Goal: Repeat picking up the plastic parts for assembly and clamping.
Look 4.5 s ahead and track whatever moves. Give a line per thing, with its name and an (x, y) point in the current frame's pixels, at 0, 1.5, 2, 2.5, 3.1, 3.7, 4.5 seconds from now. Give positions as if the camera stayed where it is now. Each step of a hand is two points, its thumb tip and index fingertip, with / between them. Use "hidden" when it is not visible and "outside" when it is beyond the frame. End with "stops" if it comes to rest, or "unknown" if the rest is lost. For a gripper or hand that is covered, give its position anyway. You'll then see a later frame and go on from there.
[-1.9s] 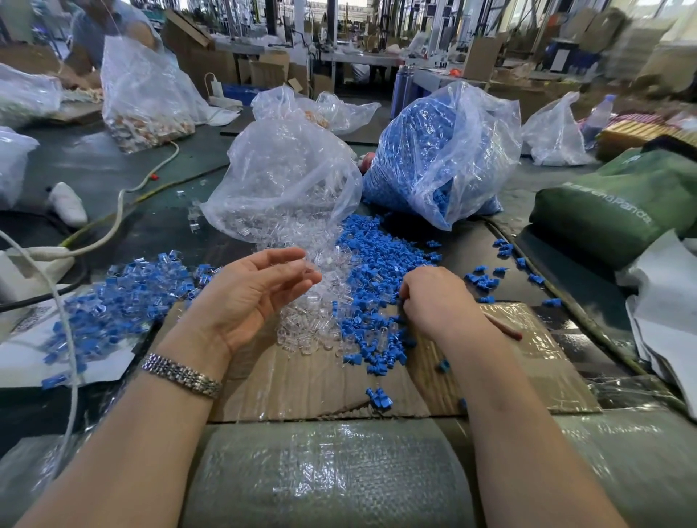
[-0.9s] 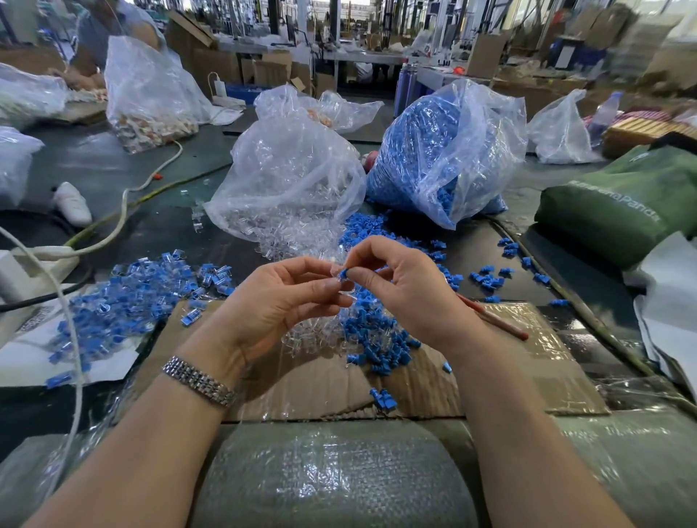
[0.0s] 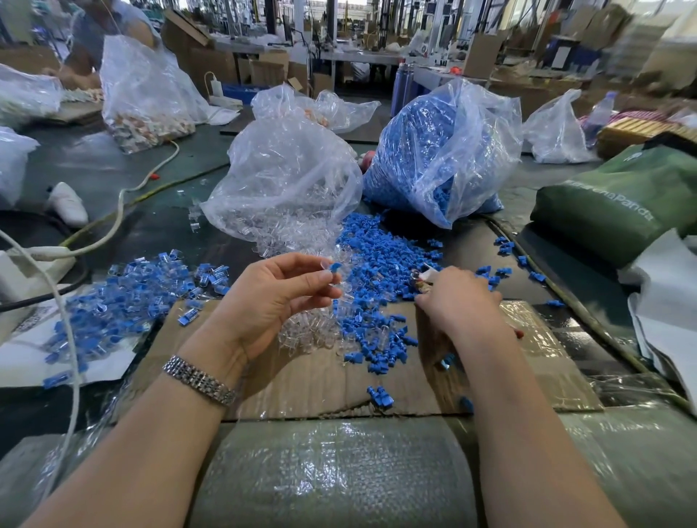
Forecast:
pliers with red and taped handles: (433, 283) (361, 315) (405, 268) (410, 298) (463, 321) stops
small clear plastic part: (327, 266) (320, 259) (308, 247) (318, 257) (325, 270) hidden hidden
small blue plastic part: (335, 267) (323, 255) (315, 248) (326, 261) (328, 269) hidden hidden
left hand: (326, 279)/(332, 269) (317, 265)/(324, 251) (303, 259)/(315, 240) (315, 267)/(328, 254) (322, 278)/(332, 266) (256, 295)/(265, 284) (294, 283)/(298, 269)
right hand: (419, 296)/(448, 284) (325, 267)/(346, 324) (385, 271)/(409, 285) (375, 275)/(398, 264) (335, 270)/(337, 269) (384, 290)/(372, 284) (378, 271)/(376, 271)

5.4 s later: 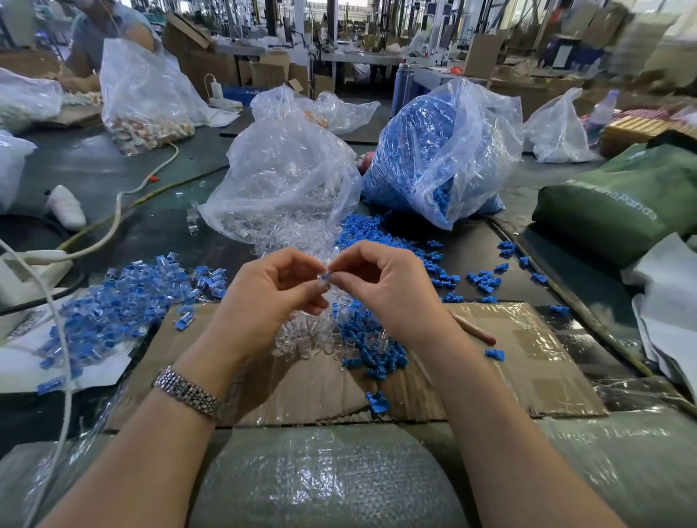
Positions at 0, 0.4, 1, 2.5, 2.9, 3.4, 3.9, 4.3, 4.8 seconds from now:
pliers with red and taped handles: (466, 326) (466, 326) (408, 292) (359, 312) (342, 307) (409, 279) (408, 293) (474, 331) (474, 331)
small clear plastic part: (322, 275) (324, 272) (317, 266) (326, 265) (303, 247) hidden hidden hidden hidden
small blue plastic part: (327, 277) (330, 272) (325, 268) (330, 260) (308, 243) hidden hidden hidden hidden
left hand: (325, 290)/(326, 275) (321, 283)/(330, 271) (316, 275)/(325, 266) (328, 269)/(333, 257) (305, 255)/(305, 244) (294, 307)/(308, 303) (298, 304)/(300, 302) (305, 299)/(299, 303) (303, 276)/(300, 280)
right hand: (332, 279)/(332, 273) (335, 275)/(332, 271) (393, 306)/(429, 309) (342, 297)/(353, 327) (331, 280)/(338, 314) (403, 286)/(430, 300) (394, 299)/(429, 307) (368, 294)/(377, 289) (374, 289)/(373, 286)

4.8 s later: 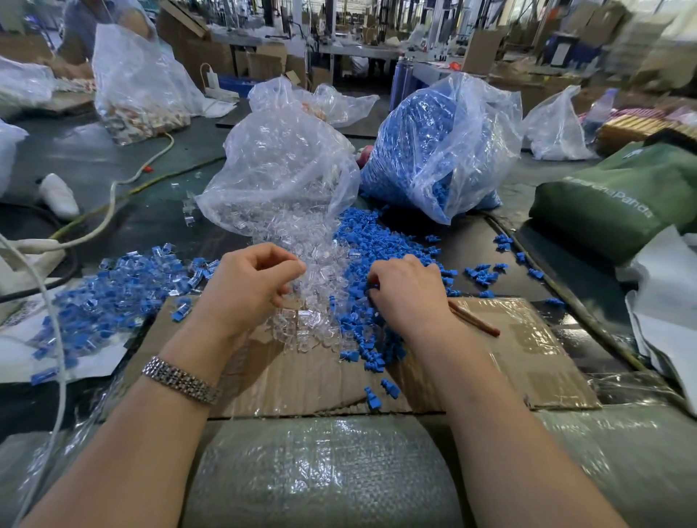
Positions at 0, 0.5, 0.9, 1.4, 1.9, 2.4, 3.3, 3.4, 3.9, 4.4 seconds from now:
pliers with red and taped handles: (466, 317) (466, 317) (466, 317) (466, 317) (413, 284) (425, 275) (358, 303) (358, 301) (408, 267) (406, 290)
small clear plastic part: (302, 265) (318, 272) (320, 266) (323, 264) (318, 262) (309, 251) (322, 253) (320, 252) hidden hidden
small blue plastic part: hidden hidden (334, 251) (329, 268) (327, 261) (313, 247) (326, 249) (324, 248) hidden hidden
left hand: (302, 268)/(299, 272) (313, 281)/(311, 271) (319, 285)/(329, 263) (325, 286)/(334, 268) (318, 274)/(326, 261) (306, 261)/(312, 249) (325, 261)/(326, 250) (323, 258)/(324, 249) (215, 261)/(223, 251) (294, 295)/(286, 287)
right hand: (372, 282)/(371, 279) (374, 276)/(376, 273) (341, 259)/(339, 248) (336, 267)/(333, 263) (401, 296)/(434, 298) (414, 274)/(430, 293) (336, 287)/(349, 319) (332, 286)/(349, 321) (387, 273)/(416, 294) (388, 299)/(424, 303)

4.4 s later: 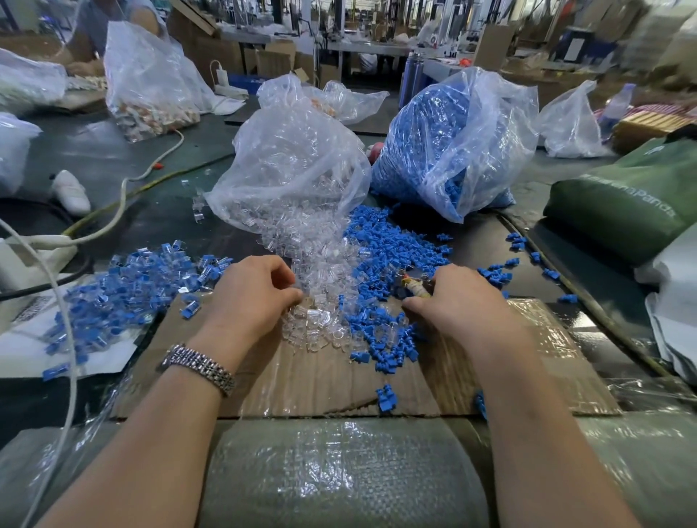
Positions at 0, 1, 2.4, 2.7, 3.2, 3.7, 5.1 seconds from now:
pliers with red and taped handles: (419, 290) (450, 346) (450, 346) (419, 289) (384, 296) (374, 302) (417, 288)
small clear plastic part: hidden (330, 265) (330, 266) (326, 257) (320, 243) (333, 256) hidden
small blue plastic part: hidden (363, 257) (341, 266) (335, 257) (328, 241) (337, 251) hidden
left hand: (304, 293)/(295, 285) (318, 273)/(325, 264) (333, 278)/(344, 263) (328, 267)/(337, 256) (322, 258)/(328, 241) (337, 262)/(339, 247) (278, 276)/(281, 275)
right hand: (400, 298)/(436, 303) (368, 257)/(364, 256) (384, 256)/(396, 239) (410, 304)/(440, 308) (361, 297)/(368, 313) (348, 294)/(356, 316) (404, 297)/(438, 303)

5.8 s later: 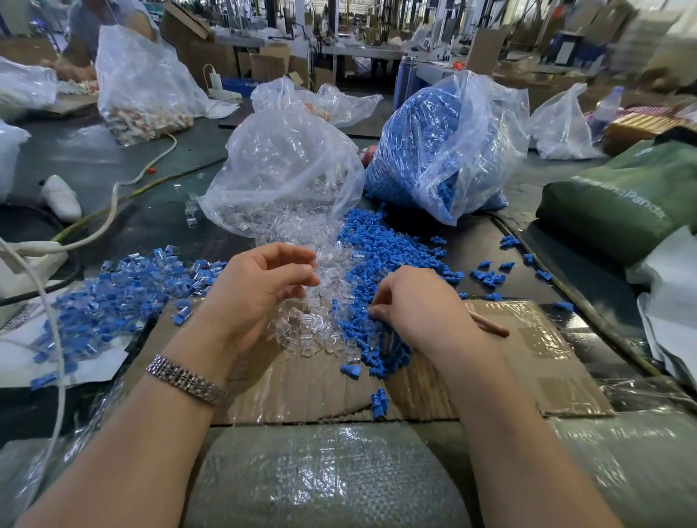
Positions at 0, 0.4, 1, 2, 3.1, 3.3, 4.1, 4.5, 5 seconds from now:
pliers with red and taped handles: (485, 323) (485, 323) (485, 323) (417, 300) (370, 303) (369, 303) (422, 286) (412, 292) (418, 314)
small clear plastic part: (314, 265) (325, 271) (335, 273) (319, 260) (323, 259) (323, 260) hidden hidden hidden
small blue plastic part: hidden hidden (343, 276) (329, 260) (328, 254) (328, 256) hidden hidden hidden
left hand: (309, 274)/(311, 259) (319, 282)/(324, 264) (329, 282)/(343, 271) (320, 275)/(327, 263) (325, 266)/(329, 250) (328, 266)/(333, 249) (288, 301)/(299, 293) (303, 312)/(304, 309) (303, 276)/(305, 270)
right hand: (367, 308)/(374, 311) (380, 275)/(382, 285) (352, 278)/(345, 272) (408, 319)/(440, 318) (342, 292)/(359, 317) (332, 285)/(362, 325) (407, 295)/(437, 301) (394, 304)/(431, 305) (409, 304)/(391, 307)

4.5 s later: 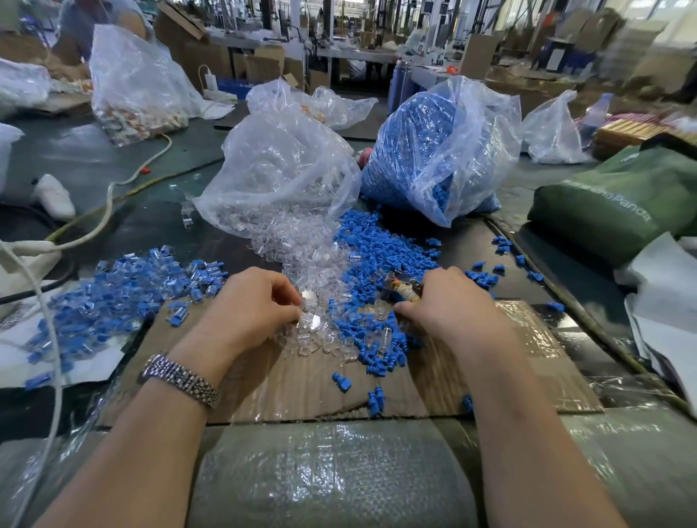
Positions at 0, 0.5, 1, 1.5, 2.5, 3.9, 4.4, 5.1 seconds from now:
pliers with red and taped handles: (408, 292) (414, 314) (441, 348) (441, 348) (409, 298) (360, 306) (411, 264) (407, 287)
small clear plastic part: hidden (302, 272) (313, 263) (324, 269) (316, 258) (316, 252) hidden hidden
small blue plastic part: hidden hidden hidden (335, 268) (325, 255) (322, 249) hidden hidden
left hand: (301, 312)/(302, 309) (301, 276)/(303, 270) (304, 270)/(315, 261) (321, 278)/(334, 268) (314, 271)/(325, 256) (317, 260)/(322, 244) (218, 262)/(226, 247) (292, 306)/(299, 304)
right hand: (391, 304)/(426, 305) (405, 304)/(388, 306) (377, 288)/(377, 290) (343, 268)/(342, 269) (399, 311)/(428, 316) (322, 262)/(348, 321) (396, 270)/(432, 288) (389, 298)/(425, 281)

